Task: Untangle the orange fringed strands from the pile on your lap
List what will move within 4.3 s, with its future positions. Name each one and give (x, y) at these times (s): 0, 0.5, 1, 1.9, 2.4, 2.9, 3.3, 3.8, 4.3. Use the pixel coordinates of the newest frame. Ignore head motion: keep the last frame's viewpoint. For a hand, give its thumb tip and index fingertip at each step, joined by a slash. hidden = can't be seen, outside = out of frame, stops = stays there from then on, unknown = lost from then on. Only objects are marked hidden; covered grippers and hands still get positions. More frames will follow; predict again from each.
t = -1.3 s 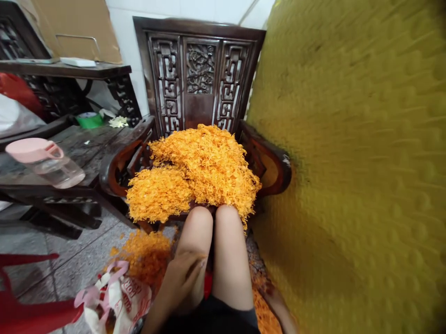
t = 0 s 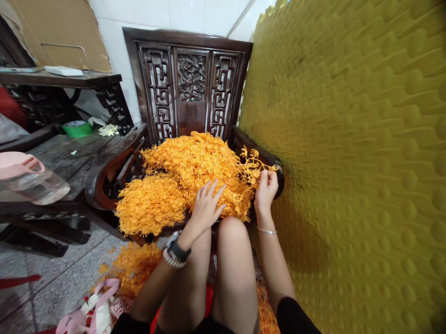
orange fringed strand: (252, 167) (281, 177) (388, 212) (261, 211) (240, 224) (237, 225) (230, 203) (255, 215) (237, 192)
left hand: (224, 204)/(224, 185) (231, 194)/(230, 179) (229, 190)/(227, 184) (230, 200)/(230, 192) (241, 194)/(240, 198) (237, 155)/(245, 161) (227, 130)/(236, 131) (203, 120)/(227, 105) (264, 143)/(255, 152)
right hand: (266, 170)/(262, 176) (298, 182)/(290, 190) (419, 212)/(394, 207) (270, 210)/(268, 214) (289, 215)/(311, 193) (229, 177)/(235, 193) (244, 149)/(244, 166) (297, 144)/(286, 171) (264, 123)/(261, 149)

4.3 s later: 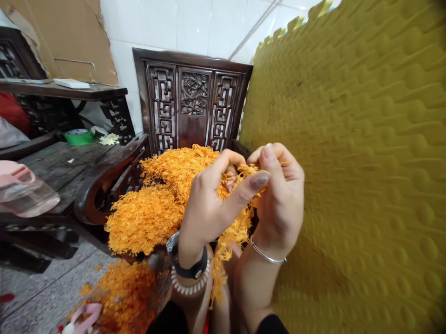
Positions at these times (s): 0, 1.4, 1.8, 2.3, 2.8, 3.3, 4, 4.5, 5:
orange fringed strand: (233, 223) (228, 214) (231, 222) (222, 212) (219, 219) (217, 230) (211, 230) (207, 222) (215, 219)
left hand: (263, 172)/(253, 178) (238, 178)/(232, 192) (205, 168)/(211, 192) (216, 175)/(217, 174) (226, 183)/(223, 191) (217, 174)/(213, 187) (212, 173)/(210, 193) (216, 175)/(220, 174) (229, 184)/(230, 188)
right hand: (263, 149)/(259, 174) (238, 167)/(240, 184) (253, 163)/(253, 187) (253, 165)/(244, 182) (240, 168)/(235, 172) (216, 184)/(218, 193) (227, 187)/(235, 201) (227, 174)/(224, 185) (234, 169)/(230, 186)

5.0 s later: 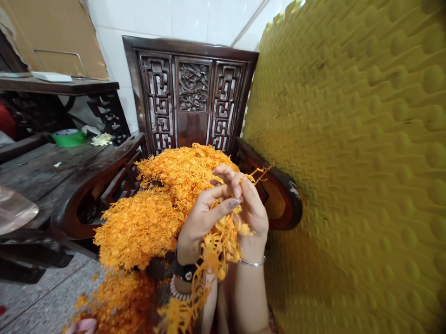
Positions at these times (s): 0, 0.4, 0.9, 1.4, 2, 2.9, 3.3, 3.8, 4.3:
orange fringed strand: (218, 246) (211, 246) (230, 251) (218, 246) (221, 247) (227, 224) (234, 236) (226, 223) (229, 225)
left hand: (236, 197)/(236, 200) (214, 191)/(218, 196) (195, 184)/(199, 194) (227, 190)/(223, 203) (193, 188)/(200, 212) (209, 185)/(206, 207) (241, 204)/(235, 210) (224, 191)/(227, 208) (226, 192)/(219, 213)
right hand: (243, 177)/(237, 198) (251, 183)/(241, 210) (251, 174)/(243, 202) (223, 184)/(227, 195) (232, 187)/(237, 211) (245, 178)/(243, 190) (255, 174)/(252, 188) (227, 184)/(228, 202) (236, 178)/(237, 200)

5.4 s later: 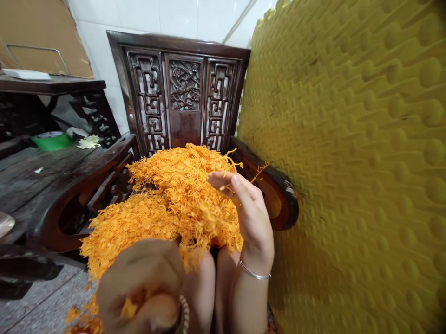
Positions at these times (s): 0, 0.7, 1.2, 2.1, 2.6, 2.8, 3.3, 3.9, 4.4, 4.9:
orange fringed strand: (217, 213) (234, 203) (249, 201) (239, 197) (240, 199) (228, 230) (206, 226) (217, 254) (196, 251) (250, 252)
left hand: (180, 294)/(178, 308) (243, 208)/(236, 214) (243, 203)/(235, 225) (213, 199)/(227, 197) (247, 229)/(221, 219) (235, 209)/(224, 222) (184, 177)/(187, 194) (179, 188)/(190, 227) unknown
right hand: (233, 176)/(215, 178) (237, 177)/(220, 165) (280, 186)/(271, 172) (290, 174)/(282, 179) (275, 183)/(264, 212) (283, 177)/(265, 198) (205, 199)/(215, 196) (229, 194)/(236, 225) (230, 188)/(225, 219) (280, 184)/(258, 221)

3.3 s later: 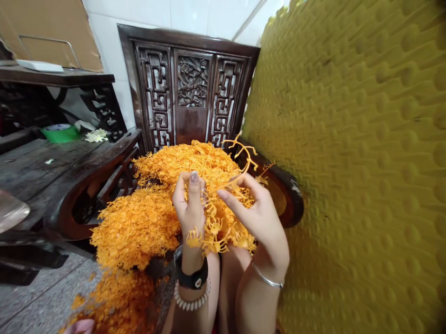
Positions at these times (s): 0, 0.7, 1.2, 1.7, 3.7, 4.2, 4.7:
orange fringed strand: (220, 218) (234, 243) (212, 240) (265, 242) (342, 237) (236, 199) (225, 203)
left hand: (199, 171)/(200, 188) (196, 180)/(205, 219) unknown
right hand: (220, 193)/(228, 190) (247, 187)/(249, 218) (246, 182)/(237, 212) (298, 179)/(271, 214) (322, 174)/(296, 202) (287, 169)/(266, 197) (270, 167)/(250, 192)

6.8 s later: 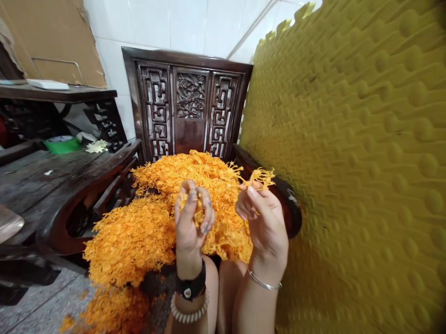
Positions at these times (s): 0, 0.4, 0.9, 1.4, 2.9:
orange fringed strand: (238, 209) (227, 209) (246, 195) (243, 206) (228, 244)
left hand: (196, 190)/(197, 193) (221, 203)/(217, 198) (219, 191)/(226, 200) (205, 188)/(213, 192) (225, 205)/(217, 215)
right hand: (248, 187)/(245, 190) (222, 192)/(225, 201) (231, 182)/(224, 192) (245, 185)/(246, 199) (212, 217)/(238, 235)

